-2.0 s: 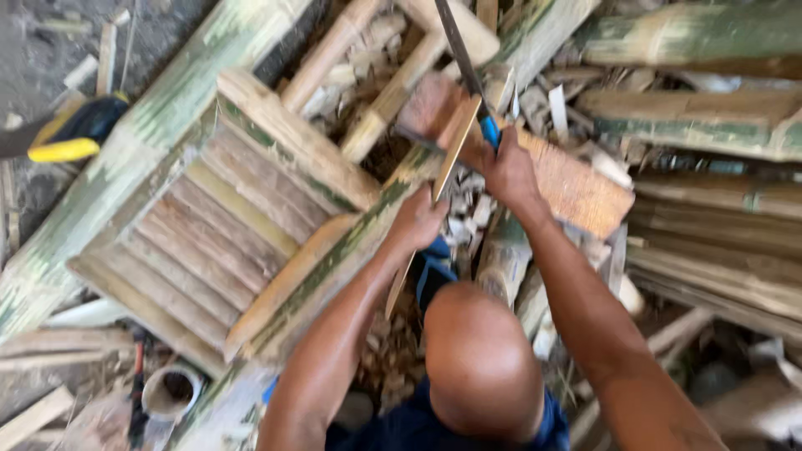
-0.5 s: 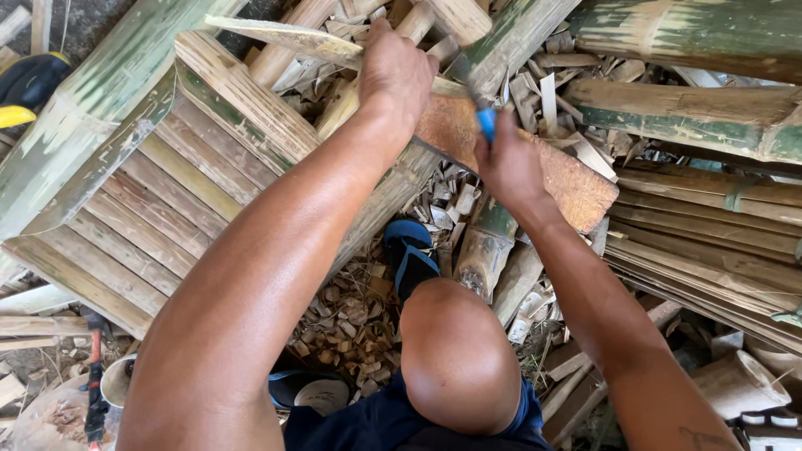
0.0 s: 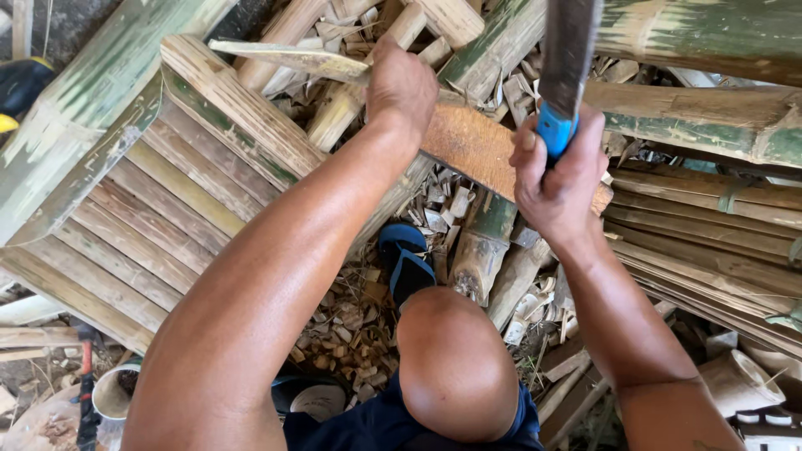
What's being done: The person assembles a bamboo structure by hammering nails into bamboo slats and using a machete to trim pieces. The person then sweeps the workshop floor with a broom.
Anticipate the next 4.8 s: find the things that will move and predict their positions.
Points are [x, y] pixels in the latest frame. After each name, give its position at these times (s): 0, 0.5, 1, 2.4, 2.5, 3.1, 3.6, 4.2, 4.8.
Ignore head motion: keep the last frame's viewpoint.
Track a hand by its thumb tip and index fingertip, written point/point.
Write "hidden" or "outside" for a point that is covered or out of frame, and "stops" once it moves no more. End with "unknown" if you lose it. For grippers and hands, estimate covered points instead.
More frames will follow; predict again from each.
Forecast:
machete with blue handle: [568, 56] [444, 67] [439, 49] [439, 92] [451, 106] [255, 196] [248, 189] [251, 184] [406, 101]
tapered bamboo slat: [341, 68] [322, 63] [309, 38] [304, 132] [266, 164] [138, 273] [118, 279] [128, 269] [211, 213]
left hand: [378, 84]/[373, 92] [380, 106]/[364, 99] [375, 94]/[364, 88] [348, 143]/[344, 122] [277, 172]/[279, 143] [155, 275]/[157, 265] [153, 298]/[106, 278] [138, 286]/[120, 272] [227, 214]/[236, 186]
right hand: [524, 128]/[534, 114] [486, 140]/[497, 134] [470, 137]/[484, 129] [464, 161]/[481, 154] [464, 161]/[482, 153] [314, 216]/[319, 198] [311, 212]/[322, 197] [314, 208]/[322, 193] [438, 189]/[450, 181]

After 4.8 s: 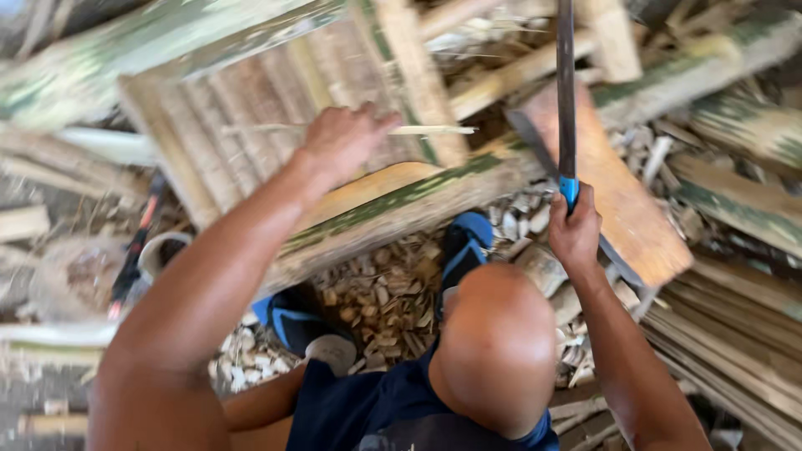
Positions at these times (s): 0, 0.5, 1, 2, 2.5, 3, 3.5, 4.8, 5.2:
machete with blue handle: [566, 106] [605, 88] [565, 90] [558, 84] [550, 82] [562, 82] [546, 81] [519, 99] [546, 105]
tapered bamboo slat: [351, 129] [475, 76] [468, 70] [458, 53] [441, 56] [443, 47] [428, 41] [458, 160] [460, 148]
left hand: [366, 136]/[382, 116] [511, 102]/[503, 98] [495, 99]/[496, 95] [499, 104]/[494, 90] [494, 95]/[487, 83] [489, 92]/[483, 75] [491, 80]/[477, 74] [480, 152]/[473, 144] [486, 145]/[476, 137]
right hand: [556, 194]/[568, 191] [604, 167]/[624, 150] [592, 155]/[602, 153] [570, 151]/[583, 147] [568, 142]/[582, 135] [568, 140]/[583, 134] [560, 148]/[574, 141] [522, 172]/[515, 178] [536, 177]/[528, 185]

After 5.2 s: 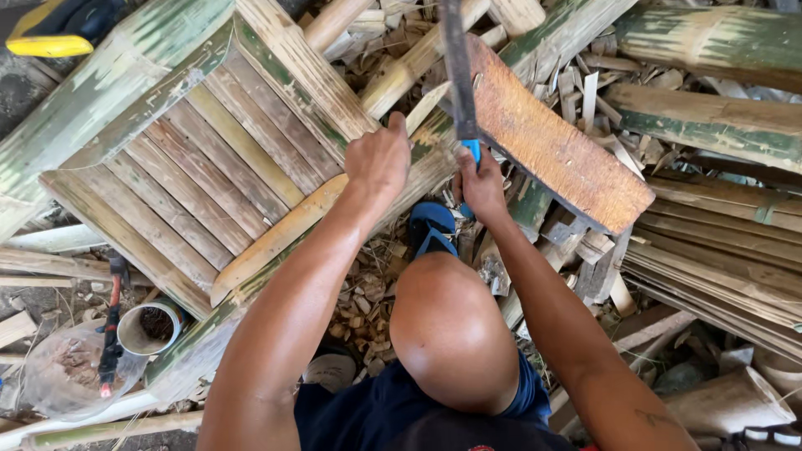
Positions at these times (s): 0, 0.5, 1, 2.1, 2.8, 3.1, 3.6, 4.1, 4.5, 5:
machete with blue handle: [460, 81] [336, 150] [297, 140] [304, 110] [297, 126] stops
tapered bamboo slat: [382, 150] [183, 237] [154, 216] [155, 228] [138, 225] stops
claw hammer: [113, 318] [113, 318] [113, 318] [113, 318] [113, 328] [136, 304] [106, 280] [134, 184] [136, 185] [139, 203]
left hand: [403, 141]/[393, 137] [177, 229]/[183, 221] [191, 244]/[169, 218] [188, 258]/[150, 237] [106, 348]/[110, 345] [138, 340]/[135, 337] [109, 363]/[112, 355] [97, 199]/[79, 196] [107, 201]/[97, 196] [104, 198]/[98, 192]
right hand: [468, 156]/[465, 165] [386, 185]/[396, 174] [347, 170]/[360, 154] [360, 143]/[357, 117] [116, 320]/[112, 301] [123, 296]/[141, 285] [131, 282]/[122, 267] [156, 191]/[136, 174] [153, 190]/[132, 173] [159, 210]/[154, 202]

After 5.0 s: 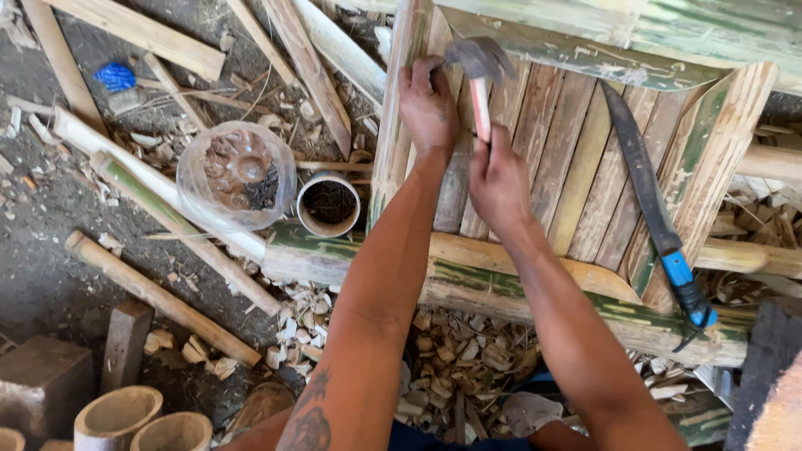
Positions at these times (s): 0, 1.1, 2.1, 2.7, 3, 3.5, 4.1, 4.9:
claw hammer: [482, 123] [499, 123] [501, 115] [509, 116] [516, 130] [474, 130] [376, 200] [430, 224]
left hand: [435, 65]/[438, 55] [442, 74]/[440, 66] [419, 82]/[415, 45] [411, 119]/[402, 79] [407, 126]/[399, 86] [410, 113]/[412, 86] [267, 176]/[267, 170] [275, 165]/[277, 158]
right hand: [481, 143]/[485, 130] [493, 149]/[496, 134] [490, 151]/[491, 143] [484, 154]/[493, 135] [475, 151]/[475, 146] [455, 143]/[457, 148] [359, 226]/[365, 226] [410, 244]/[412, 242]

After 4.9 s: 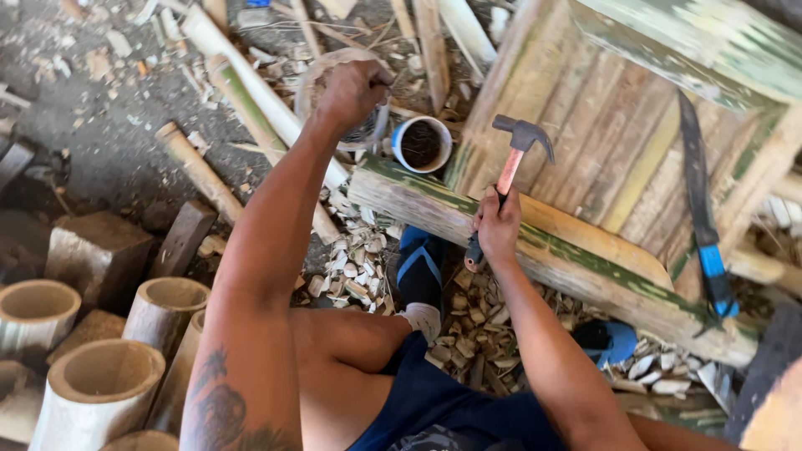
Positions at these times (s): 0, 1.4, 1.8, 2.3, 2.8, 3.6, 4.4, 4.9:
claw hammer: [505, 179] [526, 199] [526, 192] [510, 195] [506, 198] [513, 197] [555, 214] [554, 215]
blue and white cup of nails: [421, 144] [421, 144] [421, 144] [421, 144] [421, 144] [421, 144] [426, 139] [327, 93]
left hand: [388, 94]/[392, 89] [489, 170]/[502, 134] [488, 185]/[494, 104] [489, 186]/[493, 104] [490, 187]/[485, 102] [391, 115]/[382, 78] [400, 122]/[401, 115] [297, 70]/[287, 68]
right hand: [490, 188]/[489, 189] [518, 221]/[517, 223] [510, 215]/[505, 215] [502, 216]/[503, 211] [500, 214]/[502, 214] [498, 208]/[502, 209] [549, 230]/[565, 216] [548, 225]/[567, 212]

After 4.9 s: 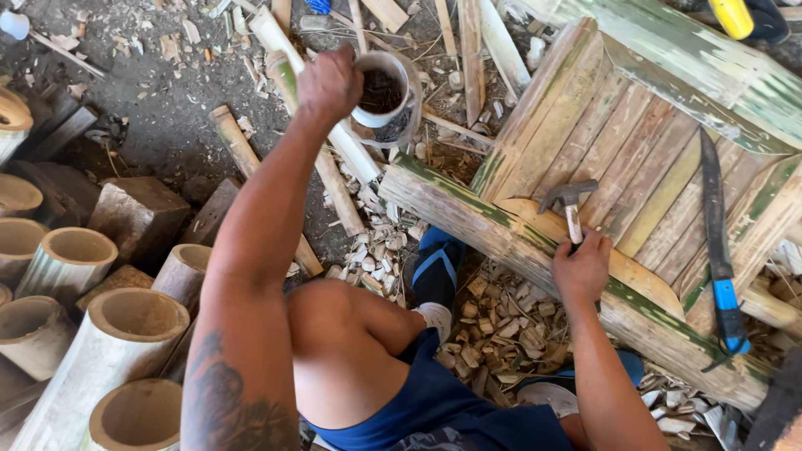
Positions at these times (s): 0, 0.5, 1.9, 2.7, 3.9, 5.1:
claw hammer: [574, 229] [568, 227] [628, 192] [628, 192] [628, 192] [600, 209]
clear plastic container: [382, 106] [388, 101] [486, 92] outside outside outside
blue and white cup of nails: [377, 89] [379, 108] [479, 90] outside outside outside
handsaw with yellow and black handle: [739, 18] [739, 18] [739, 18] [739, 18] [739, 18] outside
thin bamboo stick: hidden hidden hidden outside outside [601, 91]
left hand: [353, 66]/[343, 64] [359, 125]/[347, 134] [439, 118]/[412, 81] outside outside [669, 27]/[639, 49]
right hand: [567, 239]/[586, 228] [558, 233]/[572, 226] [582, 150]/[581, 142] outside outside [624, 207]/[614, 231]

